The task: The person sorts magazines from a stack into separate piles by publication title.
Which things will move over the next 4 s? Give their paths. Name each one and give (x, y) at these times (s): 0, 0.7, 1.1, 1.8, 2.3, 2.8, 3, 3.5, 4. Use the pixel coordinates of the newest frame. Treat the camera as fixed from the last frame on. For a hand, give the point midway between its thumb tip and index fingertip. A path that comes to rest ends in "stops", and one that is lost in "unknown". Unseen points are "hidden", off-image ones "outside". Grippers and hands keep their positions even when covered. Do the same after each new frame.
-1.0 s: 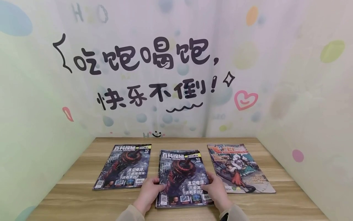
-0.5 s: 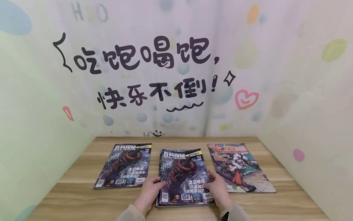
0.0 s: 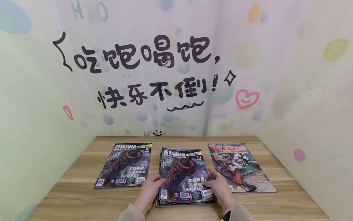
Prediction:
dark blue science magazine: (185, 174) (185, 174) (184, 174) (184, 174) (184, 173) (184, 172) (183, 171) (178, 169) (163, 168)
left hand: (163, 177) (162, 175) (161, 176) (161, 176) (161, 176) (161, 176) (160, 175) (155, 173) (139, 171)
right hand: (205, 176) (204, 176) (205, 176) (205, 176) (205, 177) (205, 176) (204, 174) (199, 171) (184, 167)

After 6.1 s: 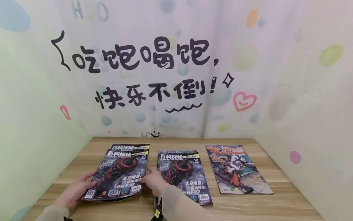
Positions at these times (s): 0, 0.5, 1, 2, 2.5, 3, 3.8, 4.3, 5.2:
left hand: (96, 177) (94, 177) (94, 179) (111, 169) (134, 169) (157, 172) (161, 174) (160, 177) (159, 179)
right hand: (142, 174) (139, 176) (140, 176) (152, 172) (164, 170) (180, 169) (195, 171) (197, 173) (201, 176)

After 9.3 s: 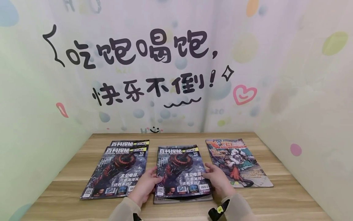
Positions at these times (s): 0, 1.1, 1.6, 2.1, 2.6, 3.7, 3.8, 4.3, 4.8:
dark blue science magazine: (181, 169) (180, 167) (173, 167) (162, 167) (149, 168) (122, 177) (120, 179) (116, 180) (114, 181)
left hand: (159, 172) (156, 169) (150, 168) (139, 169) (126, 170) (99, 178) (97, 180) (94, 181) unknown
right hand: (203, 169) (200, 167) (194, 167) (184, 165) (172, 167) (145, 174) (144, 175) (138, 177) (137, 180)

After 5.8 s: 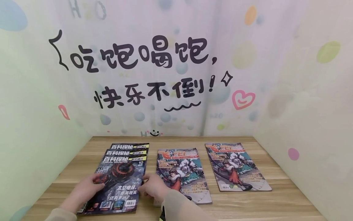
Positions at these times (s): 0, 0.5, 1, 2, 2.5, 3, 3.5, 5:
left hand: (104, 179) (132, 177) (156, 174) (160, 174) (159, 178) stops
right hand: (139, 183) (153, 178) (172, 172) (199, 171) (200, 175) stops

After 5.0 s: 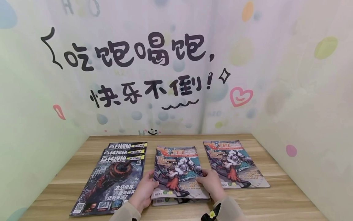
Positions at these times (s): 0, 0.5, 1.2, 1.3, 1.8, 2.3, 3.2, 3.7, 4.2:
colorful comic magazine with orange title: (179, 172) (179, 171) (179, 172) (179, 172) (179, 172) (179, 172) (179, 172) (180, 171) (187, 170)
right hand: (198, 174) (198, 172) (199, 172) (200, 172) (200, 172) (200, 172) (200, 172) (202, 171) (208, 169)

